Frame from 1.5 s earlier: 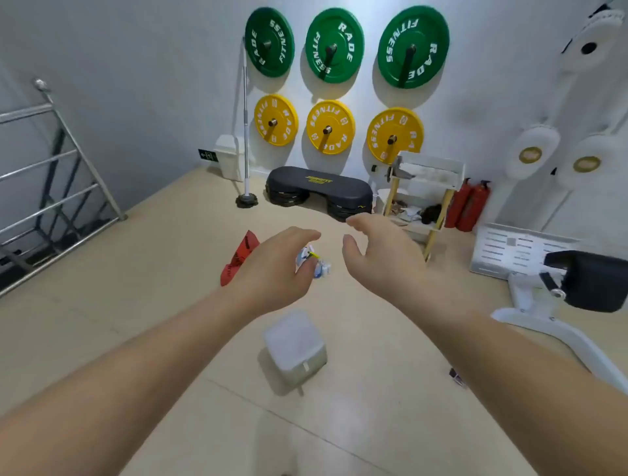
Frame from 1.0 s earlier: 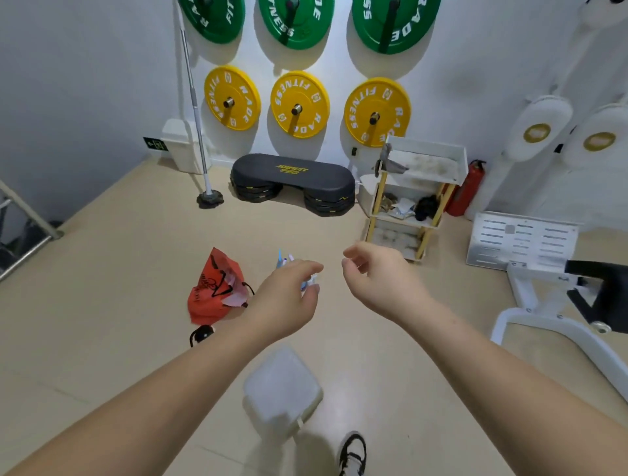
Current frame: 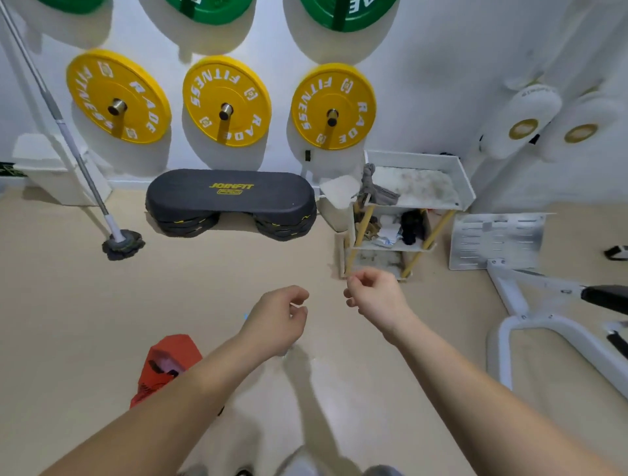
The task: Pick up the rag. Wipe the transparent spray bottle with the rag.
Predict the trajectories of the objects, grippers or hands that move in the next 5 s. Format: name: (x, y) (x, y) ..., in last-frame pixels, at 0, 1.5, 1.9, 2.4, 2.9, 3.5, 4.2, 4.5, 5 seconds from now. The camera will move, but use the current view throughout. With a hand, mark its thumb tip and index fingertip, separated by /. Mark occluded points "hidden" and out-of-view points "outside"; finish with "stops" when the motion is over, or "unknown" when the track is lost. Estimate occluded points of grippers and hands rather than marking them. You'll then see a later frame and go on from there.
gray striped rag: (373, 189) (376, 199) (341, 245) (288, 316) (310, 335) (309, 358) (278, 367) (276, 360) (273, 357)
left hand: (300, 308)/(307, 298) (377, 160)/(379, 163) (331, 210)/(340, 212) (283, 315)/(288, 311) (303, 337)/(301, 340) (311, 358)/(314, 361) (267, 354)/(268, 355) (263, 354)/(266, 352) (259, 344)/(262, 345)
right hand: (355, 284)/(351, 297) (386, 172)/(383, 165) (343, 208)/(332, 227) (283, 290)/(283, 293) (315, 329)/(316, 332) (310, 336)/(314, 339) (289, 347)/(292, 342) (275, 347)/(277, 340) (281, 345)/(282, 345)

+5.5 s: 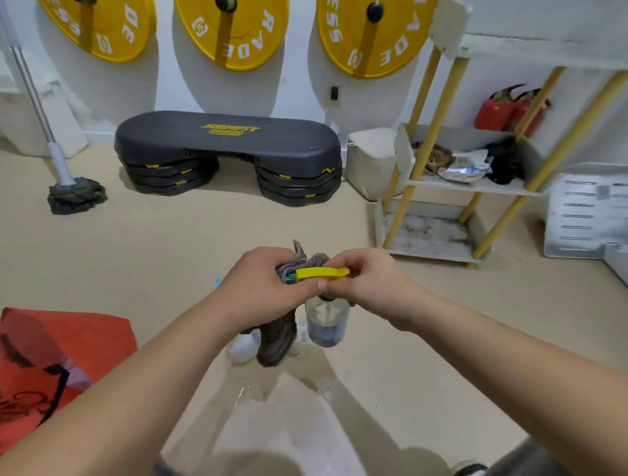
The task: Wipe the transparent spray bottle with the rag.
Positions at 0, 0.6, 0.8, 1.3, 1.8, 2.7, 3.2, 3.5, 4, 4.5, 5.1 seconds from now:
gray striped rag: (279, 332) (335, 295) (309, 273) (332, 216) (368, 229) (344, 263) (353, 216) (354, 254) (336, 248) (366, 219) (356, 229)
transparent spray bottle with yellow-green trigger: (327, 312) (361, 304) (353, 285) (354, 293) (380, 304) (376, 293) (362, 282) (375, 285) (371, 293) (363, 309) (376, 296)
left hand: (324, 280)/(293, 287) (372, 255)/(346, 258) (339, 253)/(339, 252) (354, 234)/(341, 255) (370, 239)/(350, 260) (357, 221)/(360, 247) (360, 221)/(373, 239) (352, 222)/(369, 233) (321, 208)/(342, 219) (373, 224)/(371, 249) (367, 237)/(366, 263)
right hand: (321, 289)/(323, 278) (361, 265)/(355, 256) (356, 248)/(348, 245) (348, 246)/(344, 241) (364, 255)/(370, 260) (371, 254)/(364, 254) (363, 245)/(355, 243) (371, 246)/(363, 248) (383, 248)/(375, 244) (367, 250)/(362, 247) (368, 247)/(382, 256)

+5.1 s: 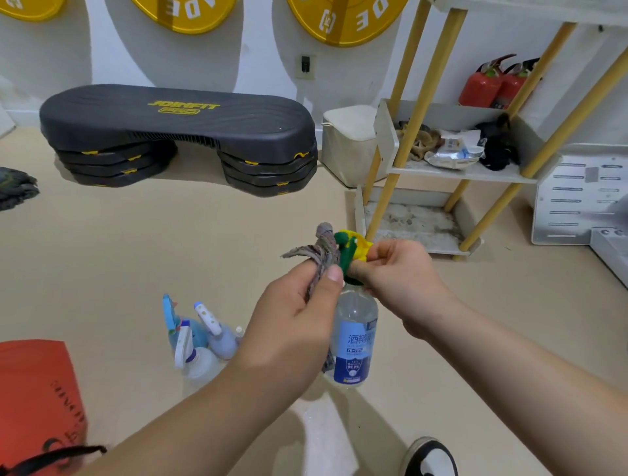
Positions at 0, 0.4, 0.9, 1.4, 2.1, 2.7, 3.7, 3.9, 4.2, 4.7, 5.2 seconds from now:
gray striped rag: (320, 255) (302, 259) (290, 238) (257, 275) (338, 259) (296, 312) (270, 261) (263, 250) (309, 286) (306, 231) (272, 308)
transparent spray bottle with yellow-green trigger: (353, 324) (328, 319) (342, 318) (353, 329) (343, 358) (376, 372) (355, 351) (363, 350) (366, 362) (366, 342) (343, 290)
left hand: (336, 265)/(335, 305) (288, 229)/(295, 256) (310, 250)/(311, 266) (218, 202)/(236, 232) (332, 271)/(328, 273) (312, 277)/(282, 293) (256, 233)/(250, 252) (256, 224)/(263, 233) (296, 267)/(328, 253) (300, 237)/(313, 246) (257, 211)/(271, 245)
right hand: (341, 266)/(359, 275) (312, 267)/(331, 260) (330, 255)/(339, 266) (329, 268)/(345, 278) (319, 287)/(323, 298) (308, 310)/(329, 309) (313, 281)/(330, 291) (320, 283)/(337, 293) (316, 292)/(316, 290) (335, 285)/(339, 290) (339, 277)/(339, 277)

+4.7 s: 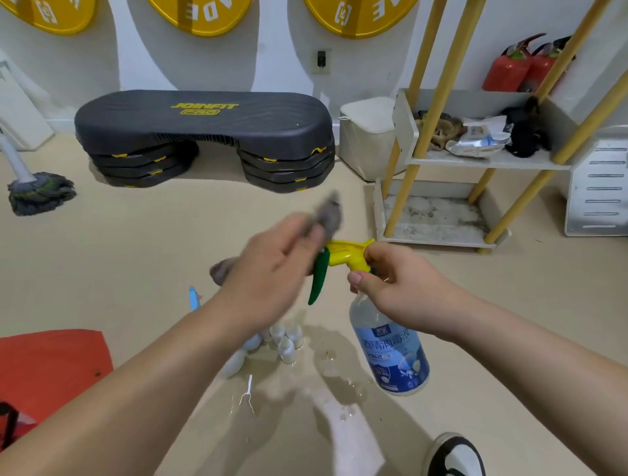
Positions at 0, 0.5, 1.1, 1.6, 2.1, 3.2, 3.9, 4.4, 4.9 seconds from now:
gray striped rag: (324, 221) (292, 298) (295, 293) (334, 266) (364, 263) (378, 302) (320, 256) (360, 275) (372, 274)
transparent spray bottle with yellow-green trigger: (386, 332) (362, 280) (374, 301) (374, 312) (379, 313) (368, 347) (342, 306) (349, 310) (381, 291)
left hand: (319, 227)/(331, 236) (276, 203)/(290, 236) (267, 205)/(287, 232) (327, 240)/(357, 251) (382, 277)/(398, 283) (356, 270)/(369, 272) (330, 242)/(345, 257) (341, 248)/(358, 252) (370, 282)/(370, 263)
right hand: (354, 275)/(358, 280) (358, 266)/(357, 267) (367, 240)/(369, 251) (370, 212)/(357, 236) (375, 212)/(381, 234) (361, 222)/(369, 241) (343, 222)/(348, 240) (370, 205)/(379, 225) (376, 212)/(375, 224)

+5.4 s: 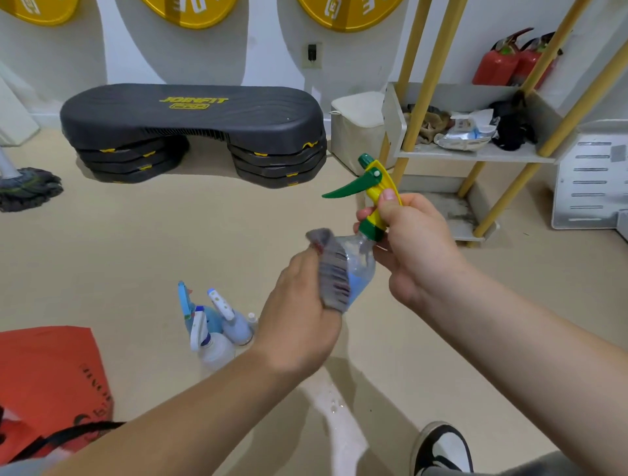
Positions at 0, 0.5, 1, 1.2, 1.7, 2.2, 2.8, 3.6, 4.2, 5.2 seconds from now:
gray striped rag: (332, 270) (326, 320) (338, 254) (303, 243) (319, 352) (303, 240) (312, 270) (351, 252) (341, 278) (352, 281)
transparent spray bottle with yellow-green trigger: (354, 265) (341, 263) (355, 242) (339, 259) (325, 267) (334, 287) (341, 290) (360, 291) (356, 276) (329, 320)
left hand: (338, 278)/(342, 268) (305, 253)/(329, 266) (343, 258)/(335, 257) (306, 233)/(326, 262) (298, 272)/(322, 288) (315, 223)/(331, 221) (323, 246)/(343, 275) (341, 257)/(351, 265) (338, 251)/(345, 264) (348, 256)/(347, 244)
right hand: (384, 193)/(373, 203) (387, 188)/(380, 201) (354, 198)/(353, 216) (383, 178)/(377, 193) (350, 203)/(335, 199) (335, 197)/(346, 227) (341, 198)/(358, 221) (372, 190)/(384, 217) (378, 187)/(389, 214) (351, 193)/(369, 217)

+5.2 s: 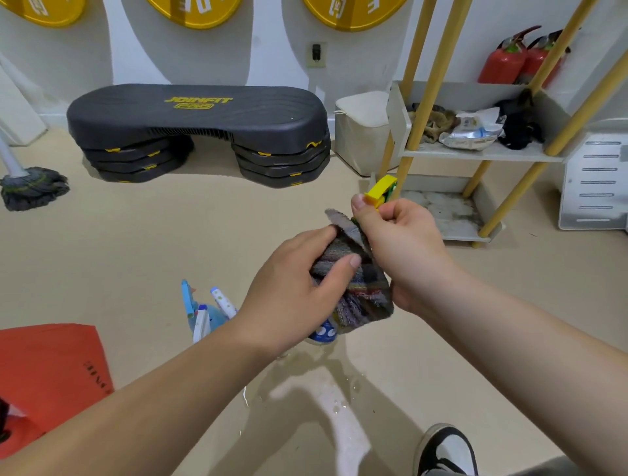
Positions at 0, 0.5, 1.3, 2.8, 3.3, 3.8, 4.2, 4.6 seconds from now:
gray striped rag: (355, 280) (326, 297) (331, 280) (296, 291) (276, 278) (327, 248) (275, 271) (318, 249)
transparent spray bottle with yellow-green trigger: (332, 319) (358, 250) (353, 250) (314, 281) (317, 290) (340, 250) (301, 288) (328, 285)
left hand: (351, 255)/(351, 243) (306, 263)/(317, 285) (312, 236)/(334, 269) (318, 238)/(321, 247) (284, 212)/(307, 243) (341, 265)/(347, 259) (292, 232)/(318, 254) (317, 240)/(329, 247)
right hand: (355, 191)/(373, 216) (398, 165)/(408, 197) (386, 170)/(395, 199) (331, 206)/(338, 226) (323, 190)/(332, 231) (330, 197)/(333, 239) (332, 196)/(324, 232) (327, 192)/(334, 240)

